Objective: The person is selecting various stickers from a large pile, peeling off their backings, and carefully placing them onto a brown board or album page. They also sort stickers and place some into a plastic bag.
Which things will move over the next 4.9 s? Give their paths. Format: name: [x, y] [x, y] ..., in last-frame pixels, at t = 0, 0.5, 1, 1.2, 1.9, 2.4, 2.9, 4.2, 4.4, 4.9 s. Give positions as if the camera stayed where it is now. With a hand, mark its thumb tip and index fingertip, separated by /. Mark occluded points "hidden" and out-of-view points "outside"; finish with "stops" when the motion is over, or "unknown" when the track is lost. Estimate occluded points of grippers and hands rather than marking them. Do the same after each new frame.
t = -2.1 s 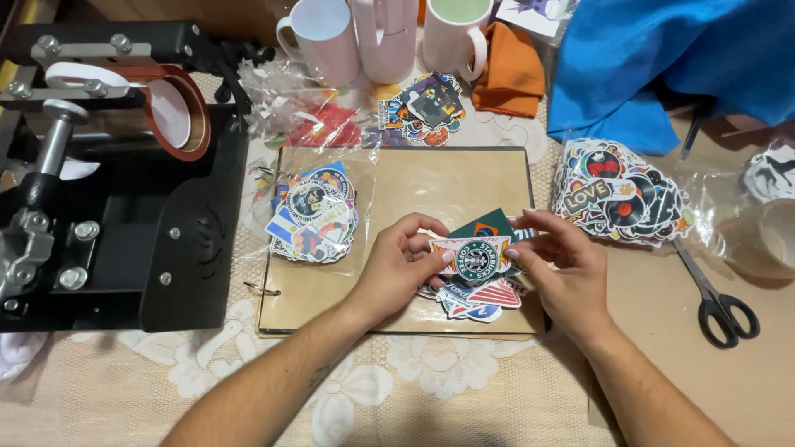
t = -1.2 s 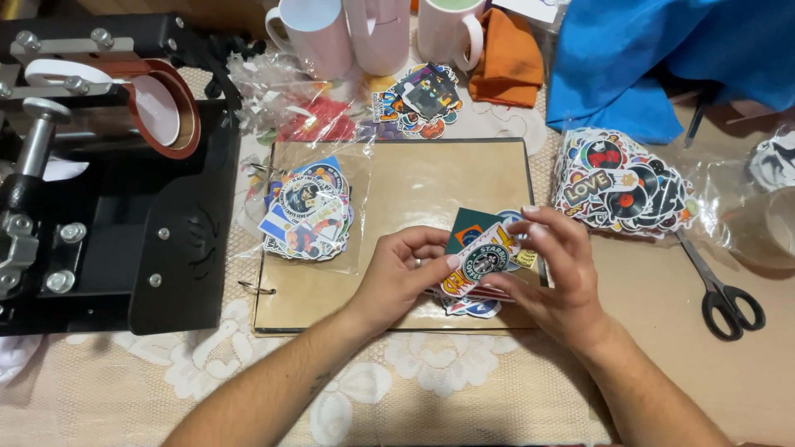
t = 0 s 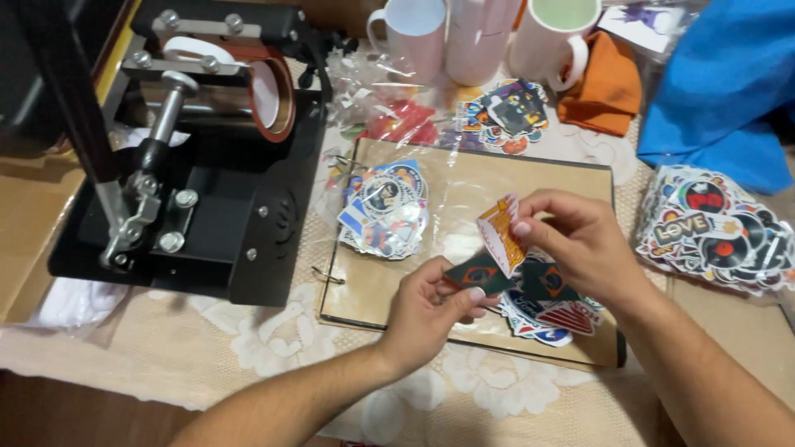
yellow flame Thrasher sticker: [502, 235] [371, 207] [478, 221] [494, 254] [419, 222] [462, 229] [473, 297] [478, 273] [479, 269] [476, 287]
green Brazil flag sticker: [478, 273] [505, 333] [459, 252] [462, 252] [385, 212] [419, 212] [454, 262] [468, 242] [450, 224] [448, 239]
green Brazil flag sticker: [550, 281] [550, 281] [550, 281] [550, 281] [550, 281] [550, 281] hidden [494, 261] [472, 241] [464, 256]
left hand: [482, 291]/[471, 287] [485, 334]/[485, 325] [449, 268]/[450, 267] [453, 263]/[450, 269] [506, 388]/[464, 378] [440, 276]/[450, 268] [446, 264]/[463, 253] [479, 244]/[489, 240] [456, 232]/[476, 213] [458, 236]/[486, 222]
right hand: [512, 225]/[508, 223] [384, 208]/[390, 194] [491, 222]/[497, 207] [498, 253]/[506, 235] [394, 208]/[402, 179] [433, 218]/[434, 182] [524, 271]/[522, 231] [483, 274]/[501, 209] [567, 307]/[575, 250] [588, 348]/[586, 328]

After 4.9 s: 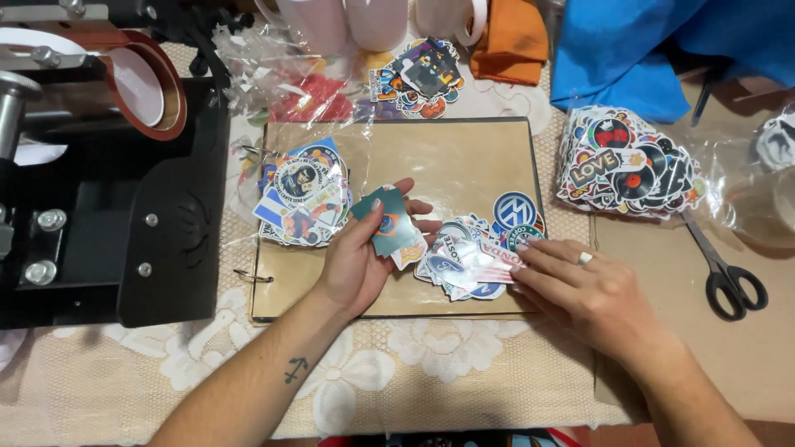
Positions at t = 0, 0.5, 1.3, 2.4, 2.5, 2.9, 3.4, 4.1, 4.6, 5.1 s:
yellow flame Thrasher sticker: [407, 252] [381, 261] [404, 277] hidden hidden [392, 267] [399, 264] [392, 267] [343, 243] [298, 221]
green Brazil flag sticker: [390, 223] [378, 226] [404, 239] [422, 241] [422, 240] [391, 240] [392, 235] [393, 233] [309, 167] [304, 182]
red Honda wing sticker: [501, 262] [516, 238] [446, 201] [318, 176] [318, 179] [391, 201] [405, 210] hidden hidden hidden
red Honda wing sticker: hidden hidden hidden hidden hidden hidden hidden [491, 224] [512, 201] [517, 213]
left hand: [380, 204]/[409, 185] [372, 197]/[402, 200] [419, 223]/[426, 238] [429, 248]/[441, 246] [430, 247]/[440, 246] [398, 207]/[420, 235] [411, 214]/[425, 231] [400, 217]/[403, 209] [308, 170]/[294, 175] [468, 262]/[454, 204]
right hand: [519, 291]/[513, 272] [536, 259]/[540, 222] [438, 185]/[441, 177] [312, 169]/[307, 156] [315, 172]/[308, 154] [403, 197]/[401, 185] [418, 224]/[426, 203] [518, 227]/[505, 189] [529, 209]/[531, 189] [534, 220]/[523, 194]

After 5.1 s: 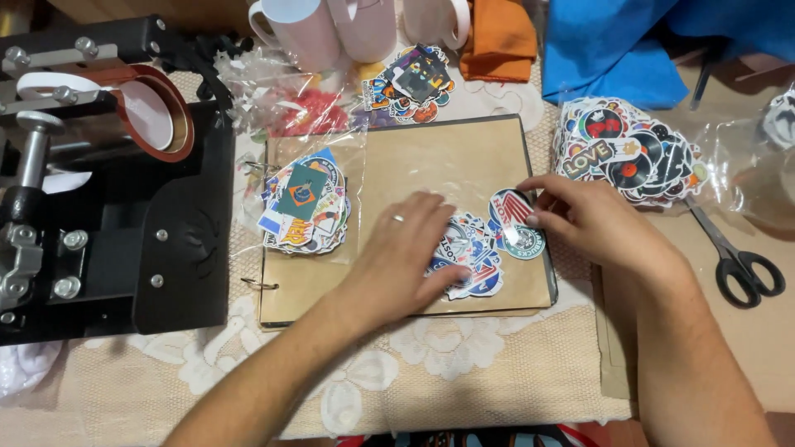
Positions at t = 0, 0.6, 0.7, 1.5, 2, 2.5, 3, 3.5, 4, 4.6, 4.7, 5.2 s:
round green Starbucks sticker: [523, 241] [526, 243] [525, 243] [531, 162] [535, 158] [544, 154] [561, 144] [526, 148] [487, 146] [477, 143] stops
red Honda wing sticker: [512, 211] [512, 224] [511, 227] [560, 136] [560, 137] [570, 133] [592, 125] [571, 133] [525, 149] [504, 157] stops
round blue Volkswagen sticker: hidden hidden hidden [539, 135] [539, 137] [533, 136] [500, 137] hidden hidden hidden hidden hidden
round blue NASA sticker: hidden hidden hidden [456, 145] [483, 148] [494, 145] hidden hidden hidden hidden hidden hidden
gold Porsche crest sticker: hidden hidden hidden [507, 146] [504, 147] [488, 159] [474, 161] stops
blue oval Ford sticker: [453, 274] [453, 274] [453, 274] [453, 274] [453, 274] [453, 274] [453, 274] [453, 274] [453, 274] [452, 273] [446, 261] [444, 224]
left hand: [461, 262]/[445, 205] [497, 287]/[490, 219] [497, 286]/[488, 216] [458, 161]/[448, 151] [484, 126]/[477, 113] [499, 125]/[498, 120] [492, 142]/[492, 128] [523, 148]/[526, 132] [480, 149]/[477, 116] [439, 277]/[441, 221] [436, 269]/[440, 221] [432, 231]/[433, 214]
right hand: [529, 217]/[518, 191] [512, 257]/[507, 212] [513, 248]/[506, 215] [528, 152]/[538, 138] [530, 148]/[543, 139] [538, 139]/[550, 128] [556, 130]/[568, 113] [543, 137]/[545, 121] [514, 159]/[526, 125] [460, 286]/[452, 229] [457, 274]/[449, 226] [456, 226]/[448, 211]

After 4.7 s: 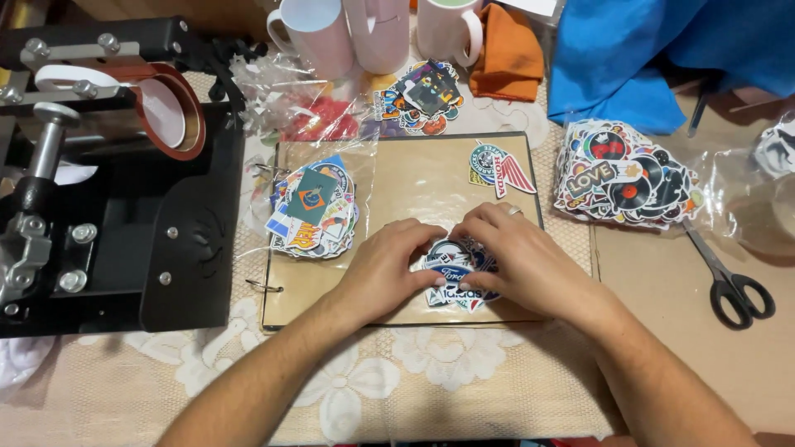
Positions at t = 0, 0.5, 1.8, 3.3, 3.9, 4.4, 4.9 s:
blue oval Ford sticker: [450, 273] [450, 237] [492, 171] [492, 171] [492, 171] hidden hidden
small red logo sticker: hidden hidden [414, 252] [430, 245] [446, 207] [483, 171] [483, 171]
Red Bull sticker: hidden hidden hidden hidden [445, 237] [443, 228] [468, 190]
left hand: [440, 281]/[446, 234] [438, 243]/[440, 226] [425, 229]/[423, 211] [426, 238]/[424, 211] [416, 225]/[419, 207] [412, 222]/[412, 205] [416, 227]/[421, 213]
right hand: [461, 287]/[455, 239] [462, 239]/[455, 224] [438, 249]/[433, 221] [446, 267]/[447, 238] [467, 205]/[469, 194] [444, 241]/[441, 205] [473, 197]/[474, 180]

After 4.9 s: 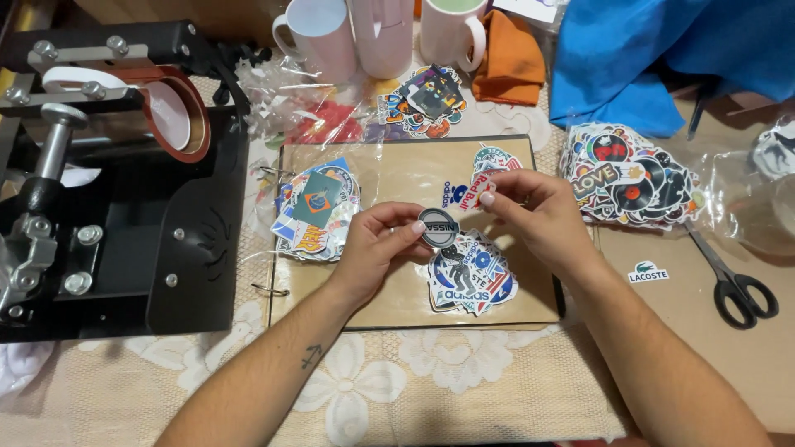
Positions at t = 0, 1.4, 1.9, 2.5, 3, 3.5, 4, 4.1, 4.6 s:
Red Bull sticker: [476, 191] [465, 212] [502, 182] [502, 182] hidden hidden hidden hidden hidden
small blue Adidas sticker: [453, 194] [453, 217] [486, 166] [486, 166] [486, 166] [486, 166] hidden hidden hidden
small round blue logo sticker: [482, 260] [482, 260] [480, 260] [507, 223] [492, 176] stops
black figure sticker: [461, 274] [461, 274] [461, 274] [461, 274] [453, 264] [450, 247] [457, 216] [481, 209] [480, 201]
white Lacoste crocodile sticker: hidden hidden hidden [475, 255] [475, 255] [468, 240] [630, 240] [672, 251] [645, 280]
left hand: [423, 228]/[427, 215] [430, 228]/[423, 208] [466, 297]/[467, 235] [464, 296]/[465, 240] [452, 267]/[458, 238] [443, 250]/[445, 236] [448, 211]/[443, 212] [475, 201]/[469, 203] [617, 274]/[604, 263]
right hand: [480, 198]/[481, 181] [454, 211]/[463, 185] [482, 265]/[479, 233] [514, 239]/[509, 218] [483, 200]/[489, 175] [470, 239]/[464, 228] [646, 249]/[640, 225] [688, 261]/[682, 242] [663, 295]/[652, 270]

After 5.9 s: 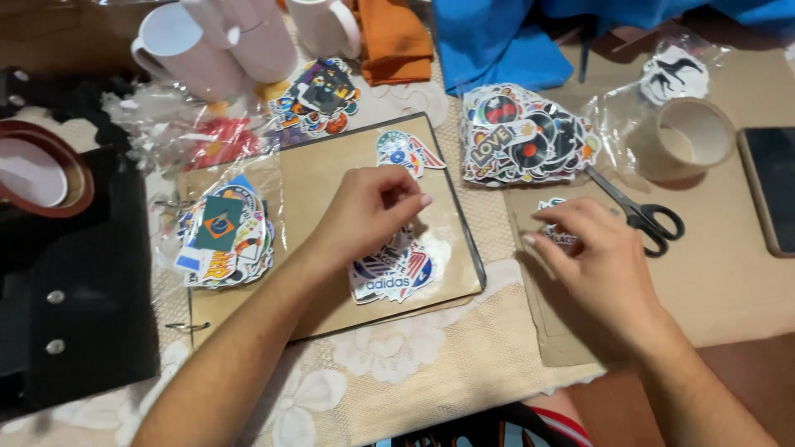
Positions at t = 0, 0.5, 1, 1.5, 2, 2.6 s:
white Lacoste crocodile sticker: [563, 236] [536, 228] stops
white Lacoste crocodile sticker: [382, 259] [382, 259] [368, 261] [564, 233] [543, 237] [543, 237]
large blue Adidas trefoil sticker: [386, 272] [386, 272] [386, 272] [358, 258] [338, 231] [316, 209]
round blue NASA sticker: hidden hidden hidden hidden [348, 252] [380, 167]
left hand: [431, 203]/[420, 211] [370, 287]/[372, 243] [371, 285]/[369, 233] [355, 262]/[355, 226] [333, 235]/[333, 216] [311, 220]/[317, 208]
right hand: [528, 240]/[531, 222] [393, 277]/[389, 244] [387, 262]/[382, 249] [576, 240]/[583, 230] [363, 249]/[356, 214] [382, 177]/[389, 139]

